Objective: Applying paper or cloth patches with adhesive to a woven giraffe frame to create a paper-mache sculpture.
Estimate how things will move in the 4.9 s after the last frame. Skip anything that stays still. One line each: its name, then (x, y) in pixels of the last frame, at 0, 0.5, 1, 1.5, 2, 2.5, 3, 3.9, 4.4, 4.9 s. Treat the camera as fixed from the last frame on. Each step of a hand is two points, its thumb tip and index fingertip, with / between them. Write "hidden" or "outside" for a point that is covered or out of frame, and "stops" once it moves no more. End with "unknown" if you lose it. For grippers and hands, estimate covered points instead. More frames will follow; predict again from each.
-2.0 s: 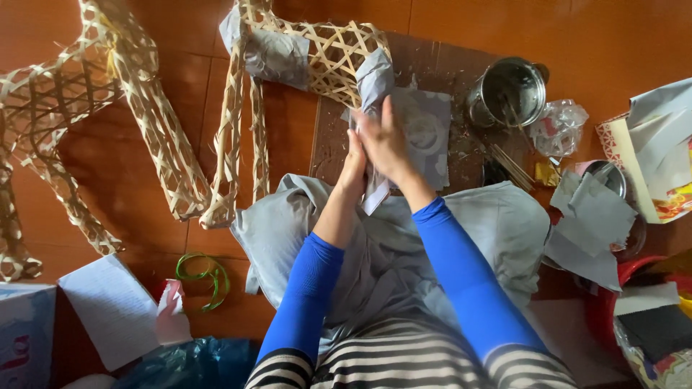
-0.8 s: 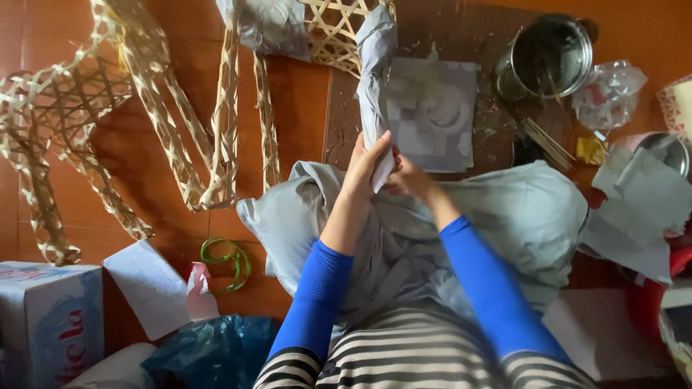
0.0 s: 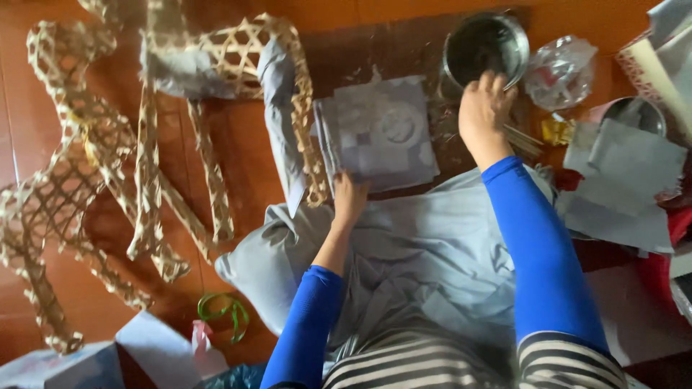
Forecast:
pair of wooden glue brushes: (501, 73) (487, 81) (478, 94) (385, 166) (304, 158) (385, 174) (304, 127) (392, 188) (401, 63) (363, 159)
grey paper patch: (384, 132) (384, 132) (384, 132) (384, 132) (384, 132) (384, 132) (384, 132) (384, 132) (384, 132) (353, 144)
left hand: (368, 181)/(349, 167) (358, 170)/(353, 173) (356, 170)/(355, 171) (355, 174)/(349, 165) (356, 179)/(357, 176) (346, 174)/(352, 176) (339, 172)/(346, 173) (336, 171)/(344, 173) (341, 177)/(348, 177) (343, 175)/(352, 179)
right hand: (467, 92)/(471, 84) (479, 116)/(485, 103) (477, 121)/(466, 119) (434, 192)/(425, 170) (361, 184)/(352, 164) (426, 210)/(422, 192) (349, 157)/(345, 138) (426, 200)/(426, 190) (441, 97)/(444, 94) (354, 194)/(340, 176)

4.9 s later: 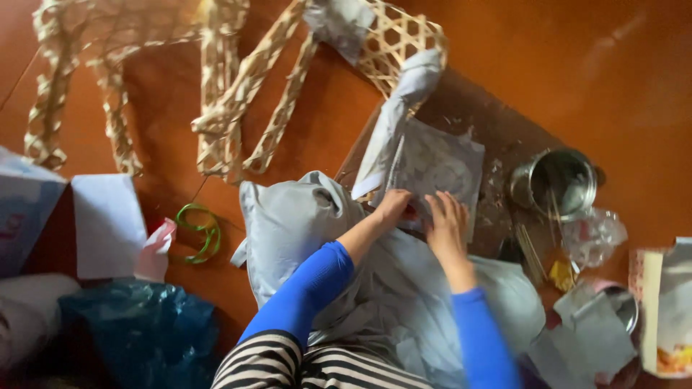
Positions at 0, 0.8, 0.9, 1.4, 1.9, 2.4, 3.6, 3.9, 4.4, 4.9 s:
woven bamboo giraffe frame with grey paper patches: (373, 41) (394, 29) (409, 24) (410, 65) (407, 57) (423, 63) (415, 63) (416, 62) (415, 65) (407, 74)
grey paper patch: (435, 173) (461, 212) (461, 228) (486, 273) (388, 161) (390, 150) (378, 157) (385, 158) (385, 145) (372, 150)
left hand: (413, 192)/(417, 200) (291, 80)/(282, 86) (332, 74)/(329, 84) (428, 229)/(426, 226) (338, 135)/(321, 119) (357, 96)/(344, 70) (365, 91)/(350, 77) (373, 91)/(350, 71) (370, 94)/(348, 77) (366, 98)/(346, 81)
right hand: (430, 217)/(433, 195) (500, 262)/(500, 256) (493, 267)/(492, 260) (489, 256)/(470, 249) (346, 77)/(355, 78) (351, 63)/(353, 49) (364, 112)/(366, 104) (368, 120)/(379, 90) (403, 169)/(416, 132) (405, 153)/(367, 148)

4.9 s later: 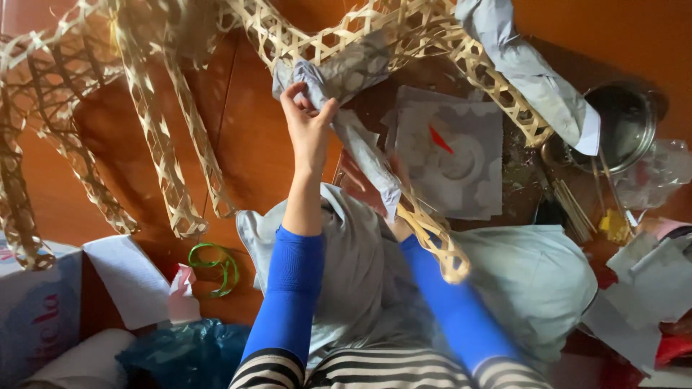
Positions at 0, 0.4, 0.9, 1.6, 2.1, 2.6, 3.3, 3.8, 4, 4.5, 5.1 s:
woven bamboo giraffe frame with grey paper patches: (378, 45) (375, 48) (376, 48) (372, 46) (370, 40) outside (307, 11) stops
grey paper patch: (359, 146) (367, 136) (354, 128) (353, 115) (345, 111) (398, 80) (384, 90) (369, 99) stops
grey paper patch: (449, 153) (449, 153) (449, 153) (449, 153) (449, 153) (449, 153) (449, 153) (451, 153) (448, 154) (443, 150) (427, 138)
small red paper scrap: (439, 139) (439, 139) (439, 139) (439, 139) (439, 139) (439, 139) (439, 139) (428, 143) (431, 137) (510, 132) (499, 128)
left hand: (333, 101)/(305, 84) (332, 101)/(301, 87) (327, 87)/(312, 93) (371, 123)/(353, 109) (349, 121)/(324, 111) (381, 171)/(369, 113) (376, 136)/(375, 103) (389, 156)/(388, 162) (413, 179)/(401, 165) (403, 177)/(403, 177) (405, 169)/(408, 169)
right hand: (394, 151)/(349, 156) (400, 147)/(385, 137) (357, 181)/(355, 160) (386, 167)/(378, 174) (393, 158)/(373, 153) (447, 263)/(425, 185) (410, 180)/(428, 151) (421, 171)/(428, 159) (428, 164)/(432, 159) (490, 156)/(514, 145) (588, 189)/(590, 199)

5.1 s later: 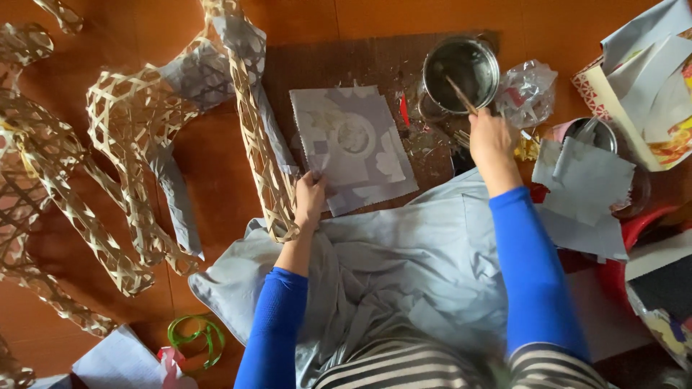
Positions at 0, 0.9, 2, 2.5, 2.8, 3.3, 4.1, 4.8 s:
woven bamboo giraffe frame with grey paper patches: (173, 89) (173, 89) (173, 89) (173, 89) (173, 89) (173, 89) (173, 89) (168, 109)
pair of wooden glue brushes: (463, 97) (440, 106) (330, 170) (390, 167) (397, 179) (366, 146) (449, 83) (458, 111)
left hand: (325, 175)/(330, 173) (326, 182)/(328, 174) (321, 189)/(324, 185) (315, 185)/(320, 186) (317, 186)/(321, 189) (317, 186)/(322, 187) (321, 182)/(328, 181) (238, 161)/(265, 155)
right hand: (469, 117)/(480, 124) (437, 143)/(432, 136) (353, 203)/(344, 182) (407, 209)/(404, 193) (407, 204)/(409, 205) (383, 174)/(381, 168) (454, 123)/(457, 113) (364, 177)/(346, 176)

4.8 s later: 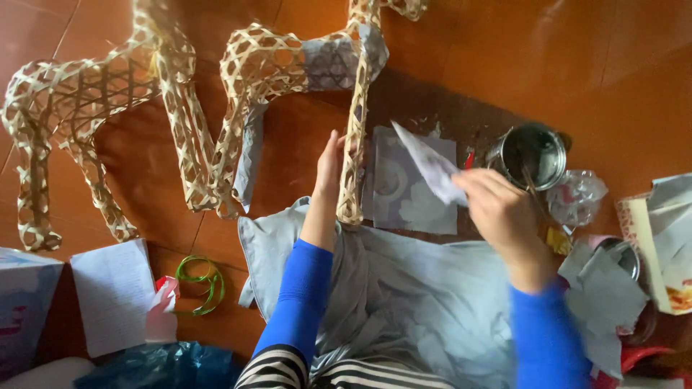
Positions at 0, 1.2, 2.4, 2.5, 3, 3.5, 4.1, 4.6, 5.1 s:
woven bamboo giraffe frame with grey paper patches: (306, 65) (333, 80) stops
grey paper patch: (430, 164) (380, 144) (359, 147) (359, 147) (356, 176) (364, 159) (364, 163) (373, 153) (384, 121)
left hand: (338, 133)/(362, 138) (332, 119)/(341, 126) (337, 143)/(338, 153) (331, 141)/(324, 144) (410, 97)/(393, 73) (395, 105)/(394, 66) (403, 97)/(398, 59) (392, 97)/(375, 76) (378, 152)/(394, 165)
right hand: (469, 187)/(457, 179) (413, 63)/(423, 74) (381, 104)/(402, 77) (382, 104)/(406, 78) (376, 107)/(401, 85) (377, 179)/(399, 138) (415, 151)/(372, 134) (401, 126)/(394, 124) (374, 125)/(375, 109)

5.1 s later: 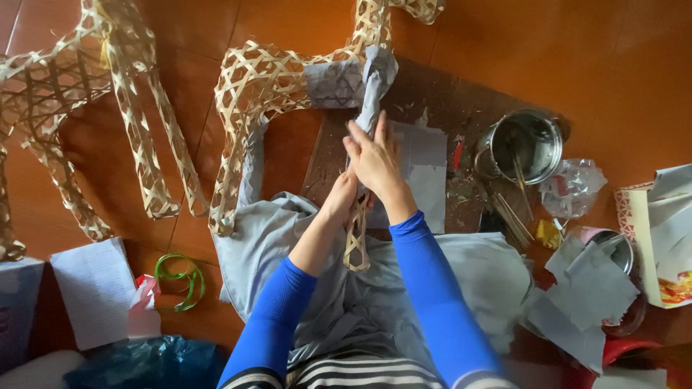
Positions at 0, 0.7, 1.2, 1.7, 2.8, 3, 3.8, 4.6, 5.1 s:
woven bamboo giraffe frame with grey paper patches: (308, 84) (308, 98) (300, 94) (386, 46) (336, 62) stops
grey paper patch: hidden hidden (348, 164) (439, 81) (442, 98) stops
grey paper patch: (368, 117) (359, 132) (334, 177) (458, 95) hidden hidden hidden hidden (447, 139)
white handwritten paper sheet: (95, 293) (95, 293) (95, 293) (95, 293) (95, 293) (95, 293) (105, 298) (209, 365) (304, 277)
left hand: (355, 163)/(373, 177) (383, 116)/(363, 116) (218, 212)/(209, 207) (323, 153)/(329, 135) (122, 331)/(122, 334) (122, 307)/(104, 310) (127, 300)/(108, 302) (223, 380)/outside (226, 362)/(230, 346)
right hand: (348, 138)/(350, 117) (370, 202)/(348, 218) (350, 272)/(350, 237) (508, 152)/(497, 140) (395, 218)/(396, 218) (400, 219)/(398, 219) (402, 216)/(401, 217) (252, 349)/(246, 308) (349, 315)/(347, 261)

